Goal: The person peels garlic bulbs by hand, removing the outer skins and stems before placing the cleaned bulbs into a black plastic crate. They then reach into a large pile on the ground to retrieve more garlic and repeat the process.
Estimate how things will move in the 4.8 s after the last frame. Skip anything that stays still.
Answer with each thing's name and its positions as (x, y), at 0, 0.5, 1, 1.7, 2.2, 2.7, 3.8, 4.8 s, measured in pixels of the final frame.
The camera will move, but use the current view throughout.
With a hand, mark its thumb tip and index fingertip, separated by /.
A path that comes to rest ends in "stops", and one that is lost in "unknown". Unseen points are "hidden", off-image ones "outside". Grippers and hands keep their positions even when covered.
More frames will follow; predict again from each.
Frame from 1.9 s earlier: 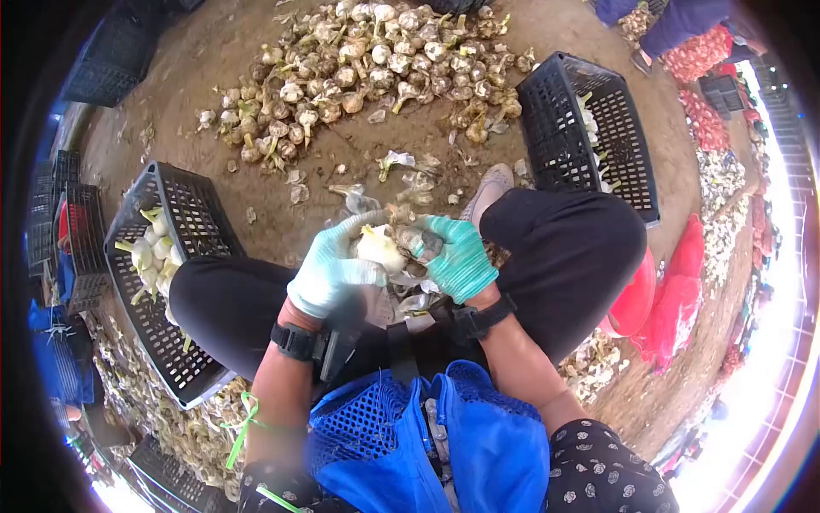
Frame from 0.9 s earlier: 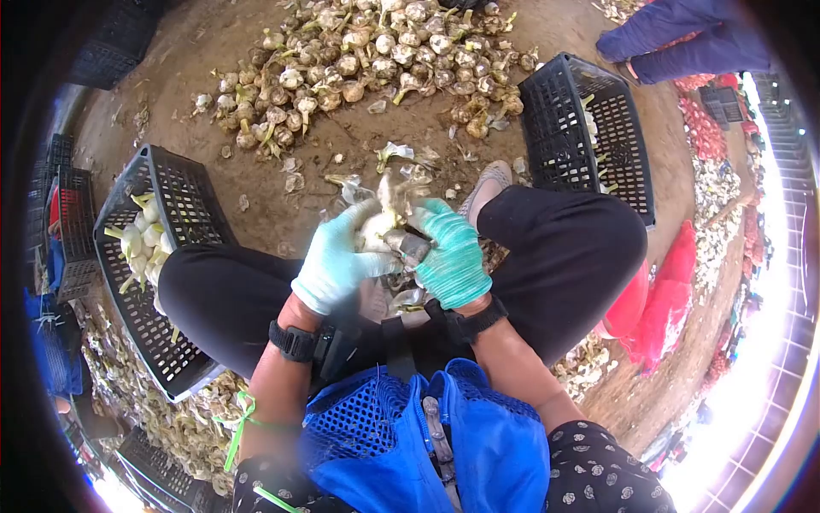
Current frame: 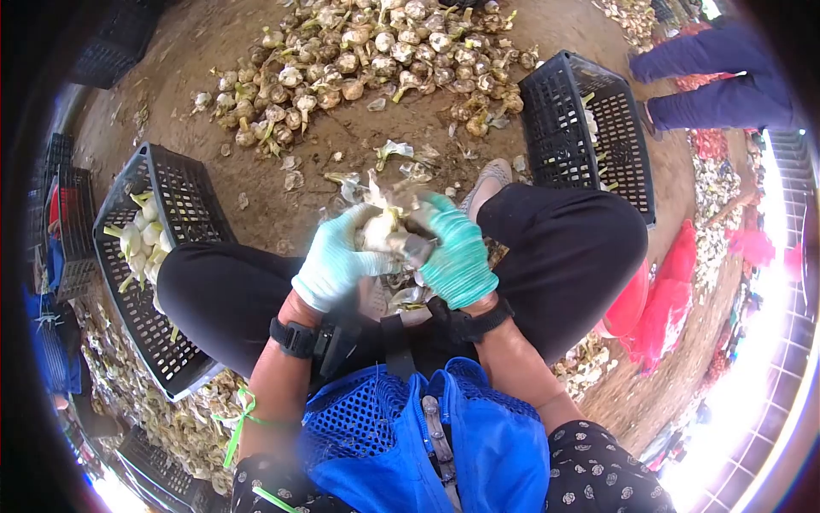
white garlic bulb: (382, 231) (384, 237) (374, 238) (383, 241) (381, 238) (365, 233) (334, 237) (358, 243)
small peeling knife: (415, 246) (418, 240) (464, 215) (431, 242) (419, 244) (422, 240) (406, 241) (395, 261)
left hand: (390, 262)/(387, 211) (398, 271)/(394, 224) (373, 268)/(373, 205) (388, 269)/(387, 209) (393, 264)/(386, 208) (376, 227)/(373, 199) (302, 201)/(328, 208) (347, 212)/(363, 202)
right hand: (408, 233)/(409, 206) (411, 234)/(417, 213) (455, 215)/(455, 203) (425, 233)/(425, 211) (413, 238)/(409, 216) (411, 232)/(415, 215) (394, 225)/(405, 206) (382, 247)/(399, 224)

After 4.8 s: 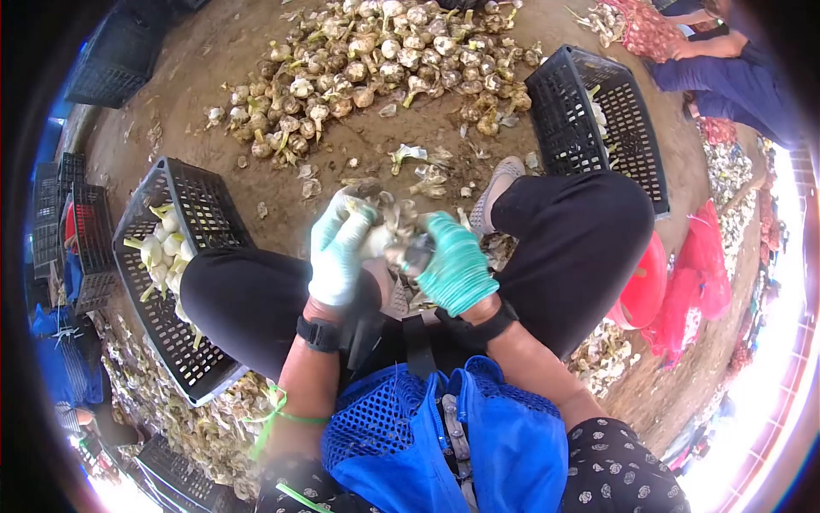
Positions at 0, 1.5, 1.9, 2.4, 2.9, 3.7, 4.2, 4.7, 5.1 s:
white garlic bulb: (378, 239) (329, 248) (309, 230) (342, 231) hidden hidden hidden hidden hidden
garlic bulb with long stem: hidden hidden hidden hidden hidden (384, 133) (410, 218) (405, 221) (394, 213)
small peeling knife: (415, 255) (371, 266) (379, 290) (366, 274) (393, 226) (431, 188) (429, 222) (450, 226) (454, 221)
left hand: (367, 209)/(381, 199) (322, 217)/(331, 201) (316, 214)/(327, 222) (313, 200)/(327, 204) (249, 136)/(239, 123) (382, 146)/(385, 120) (430, 241)/(414, 194) (392, 214)/(408, 197) (367, 209)/(388, 191)
right hand: (402, 242)/(417, 220) (368, 264)/(356, 225) (385, 285)/(374, 268) (362, 263)/(363, 260) (393, 221)/(390, 217) (424, 179)/(419, 174) (420, 213)/(426, 201) (439, 217)/(442, 217) (437, 215)/(438, 204)

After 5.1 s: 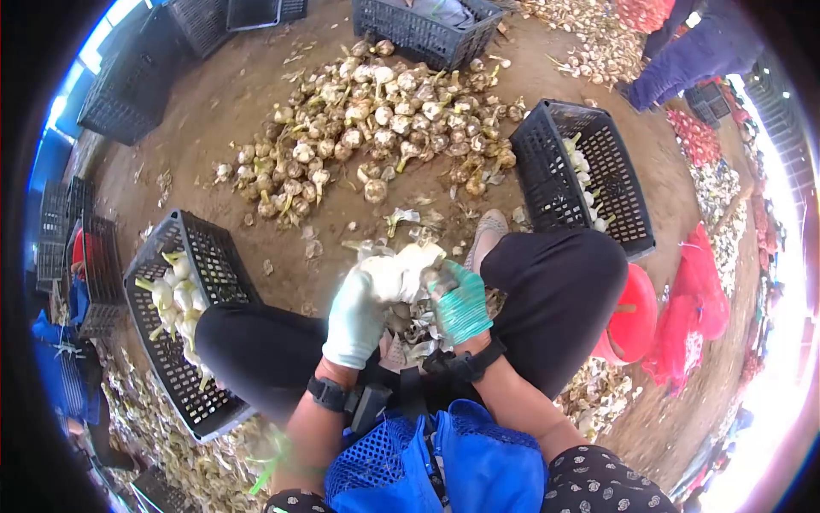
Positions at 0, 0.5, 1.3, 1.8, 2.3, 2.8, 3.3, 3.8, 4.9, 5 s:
garlic bulb with long stem: (387, 277) (409, 278) (381, 291) (378, 300) (377, 293) (378, 301) (355, 286) (373, 299) (355, 302) (356, 303)
small peeling knife: (439, 282) (446, 273) (442, 274) (424, 297) (414, 305) (427, 298) (459, 269) (398, 300) stops
left hand: (363, 275)/(381, 258) (366, 287)/(366, 260) (378, 304)/(378, 264) (382, 313)/(382, 273) (389, 317)/(377, 266) (374, 323)/(381, 268) (343, 277)/(352, 261) (350, 275)/(378, 269) (311, 272)/(350, 283) (312, 272)/(350, 284)
right hand: (424, 277)/(425, 267) (438, 271)/(430, 270) (447, 274)/(438, 260) (408, 295)/(405, 280) (407, 299)/(409, 288) (414, 282)/(414, 270) (441, 266)/(441, 255) (387, 306)/(396, 280) (384, 300)/(384, 277) (384, 308)/(383, 285)

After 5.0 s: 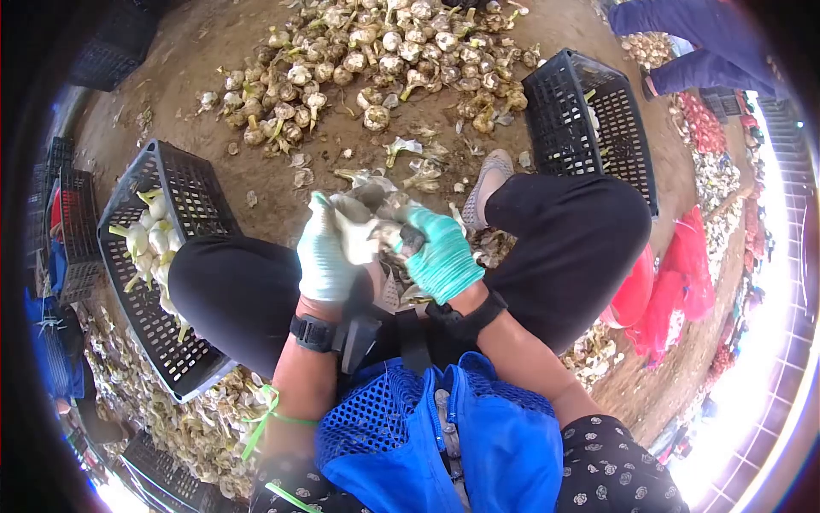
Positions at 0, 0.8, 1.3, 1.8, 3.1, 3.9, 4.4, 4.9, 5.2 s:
garlic bulb with long stem: (360, 233) (361, 212) (392, 230) (391, 236) (388, 235) (381, 213) (375, 210) (392, 219) (378, 231)
small peeling knife: (409, 239) (434, 229) (413, 226) (411, 227) (432, 227) (443, 226) (460, 213) (427, 243) (419, 237)
left hand: (309, 196)/(354, 210) (326, 191)/(361, 184) (414, 260)/(391, 189) (408, 263)/(390, 196) (392, 255)/(399, 192) (347, 193)/(383, 190) (372, 221)/(376, 189) (376, 224)/(391, 195) (350, 196)/(383, 200)
right hand: (393, 241)/(393, 213) (431, 224)/(422, 206) (407, 222)/(409, 201) (405, 222)/(409, 210) (416, 223)/(411, 207) (430, 225)/(427, 205) (451, 207)/(447, 195) (413, 228)/(407, 199) (415, 228)/(404, 203)

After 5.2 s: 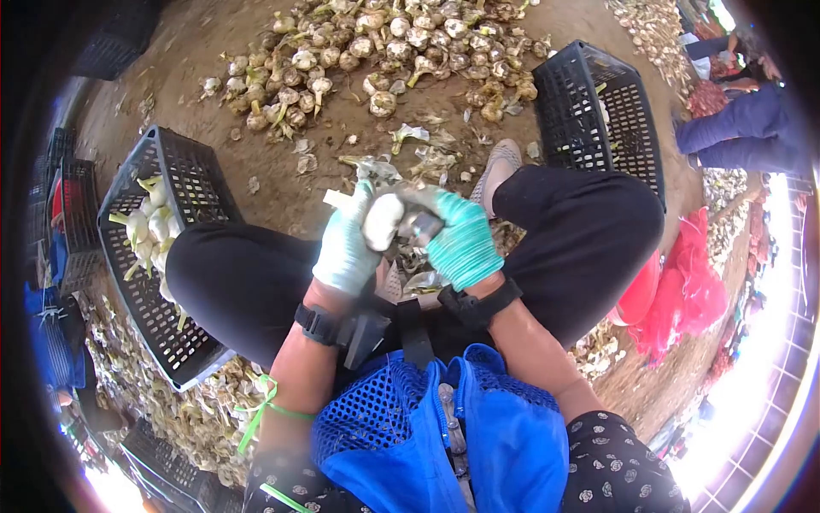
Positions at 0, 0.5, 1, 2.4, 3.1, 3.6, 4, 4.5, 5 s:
garlic bulb with long stem: (382, 219) (381, 227) (386, 234) (373, 231) (377, 230) (348, 219) (367, 215) (377, 221) (354, 209)
small peeling knife: (424, 226) (430, 223) (422, 232) (418, 236) (420, 245) (427, 230) (431, 219) (416, 223) (426, 220)
left hand: (353, 183)/(387, 187) (339, 189)/(394, 189) (372, 200)/(402, 196) (343, 185)/(387, 205) (333, 187)/(377, 200) (293, 175)/(336, 192) (330, 173)/(381, 183) (356, 181)/(386, 190) (307, 175)/(358, 177)
right hand: (420, 217)/(409, 191) (414, 216)/(413, 195) (405, 234)/(409, 216) (402, 245)/(403, 213) (406, 237)/(419, 227) (415, 230)/(413, 206) (419, 222)/(409, 195) (401, 230)/(407, 207) (409, 217)/(410, 201)

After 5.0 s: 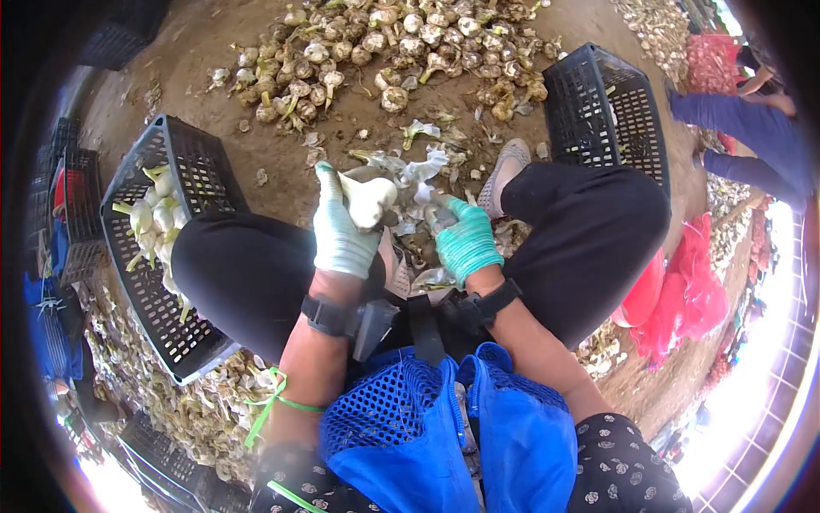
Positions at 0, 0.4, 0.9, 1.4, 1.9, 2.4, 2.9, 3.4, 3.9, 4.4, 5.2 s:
garlic bulb with long stem: (370, 201) (372, 209) (352, 207) (361, 203) (362, 205) (385, 194) (301, 192) hidden hidden hidden hidden
brown-skinned garlic bulb: (395, 99) (395, 99) (395, 99) (395, 99) (395, 99) (395, 99) (395, 99) (395, 99) (406, 96) (435, 156) (423, 213)
small peeling knife: (442, 215) (413, 211) (415, 215) (372, 221) (419, 208) (426, 187) (459, 170) (463, 170) (450, 158) (451, 159) (449, 209)
left hand: (324, 166)/(375, 170) (333, 169)/(372, 176) (306, 176)/(344, 179) (328, 181)/(355, 183) (328, 182)/(355, 182) (381, 188)/(392, 185) (300, 188)/(288, 170) (363, 115)/(371, 120) (404, 89)/(398, 90) (442, 172)/(441, 134) (452, 241)/(437, 175)
right hand: (425, 212)/(426, 196) (401, 218)/(401, 189) (406, 223)/(403, 198) (365, 214)/(374, 196) (403, 211)/(402, 189) (397, 176)/(395, 174) (454, 155)/(446, 144) (456, 162)/(450, 151) (447, 155)/(441, 137) (446, 147)/(453, 144) (438, 197)/(443, 193)

